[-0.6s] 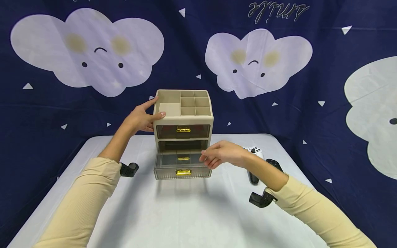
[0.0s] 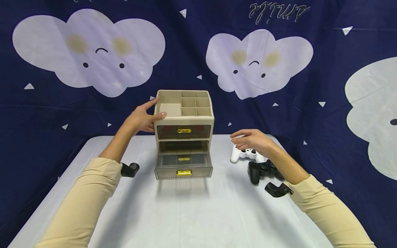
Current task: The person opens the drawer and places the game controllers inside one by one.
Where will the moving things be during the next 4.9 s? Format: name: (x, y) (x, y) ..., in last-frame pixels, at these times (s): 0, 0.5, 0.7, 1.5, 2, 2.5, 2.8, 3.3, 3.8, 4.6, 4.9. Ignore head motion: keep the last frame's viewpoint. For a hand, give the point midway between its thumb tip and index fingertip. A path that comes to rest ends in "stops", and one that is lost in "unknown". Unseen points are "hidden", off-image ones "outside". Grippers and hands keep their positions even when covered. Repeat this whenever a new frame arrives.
right hand: (232, 139) (251, 139) (255, 141) (270, 155) (271, 164) (269, 168) (269, 169) (267, 171) (265, 173) (267, 172) (265, 165)

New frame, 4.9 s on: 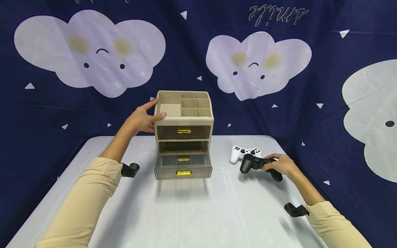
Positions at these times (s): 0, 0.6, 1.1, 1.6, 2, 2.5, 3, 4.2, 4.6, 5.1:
black game controller: (261, 164) (249, 150) (237, 144) (220, 141) (206, 141) (191, 143) (186, 147) (182, 153) stops
right hand: (264, 165) (252, 150) (240, 144) (223, 141) (210, 141) (196, 142) (191, 146) (185, 152) stops

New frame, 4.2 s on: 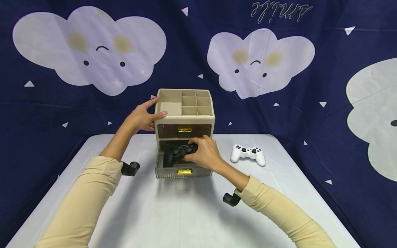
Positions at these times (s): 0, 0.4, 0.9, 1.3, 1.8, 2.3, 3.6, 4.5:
right hand: (186, 151) (186, 152) (186, 153) (186, 152) (187, 152) (187, 153) (182, 160) (190, 188)

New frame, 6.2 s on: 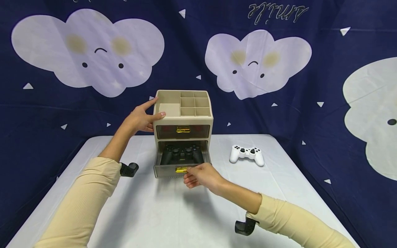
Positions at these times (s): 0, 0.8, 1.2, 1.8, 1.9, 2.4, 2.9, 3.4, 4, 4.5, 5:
translucent gray drawer with gold handle: (182, 169) (183, 164) (182, 160) (183, 155) (183, 154) (183, 151) (183, 149) stops
right hand: (185, 175) (185, 169) (184, 165) (184, 159) (184, 158) (184, 154) (185, 151) (184, 149) (184, 148) (185, 149) (188, 157)

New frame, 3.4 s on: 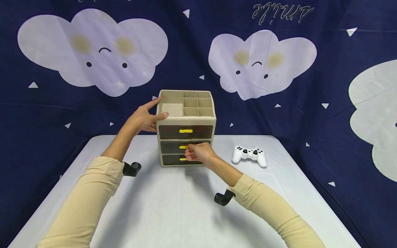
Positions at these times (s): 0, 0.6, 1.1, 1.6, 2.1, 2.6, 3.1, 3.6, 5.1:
translucent gray drawer with gold handle: (185, 160) (185, 160) (185, 160) (185, 160) (185, 160) (185, 160) (185, 160) (185, 161) (185, 173)
right hand: (187, 149) (186, 148) (187, 149) (190, 157) (189, 160) (188, 161) (188, 161) (188, 163) (188, 179)

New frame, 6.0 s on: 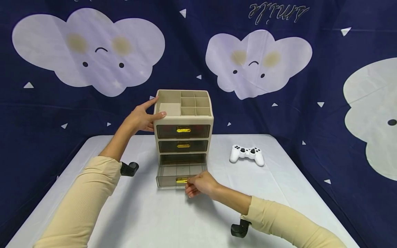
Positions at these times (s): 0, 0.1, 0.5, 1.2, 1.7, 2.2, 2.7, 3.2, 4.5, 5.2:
right hand: (186, 185) (186, 186) (186, 188) (187, 188) (188, 190) (193, 176) (213, 156) (234, 143) (254, 148) (253, 150)

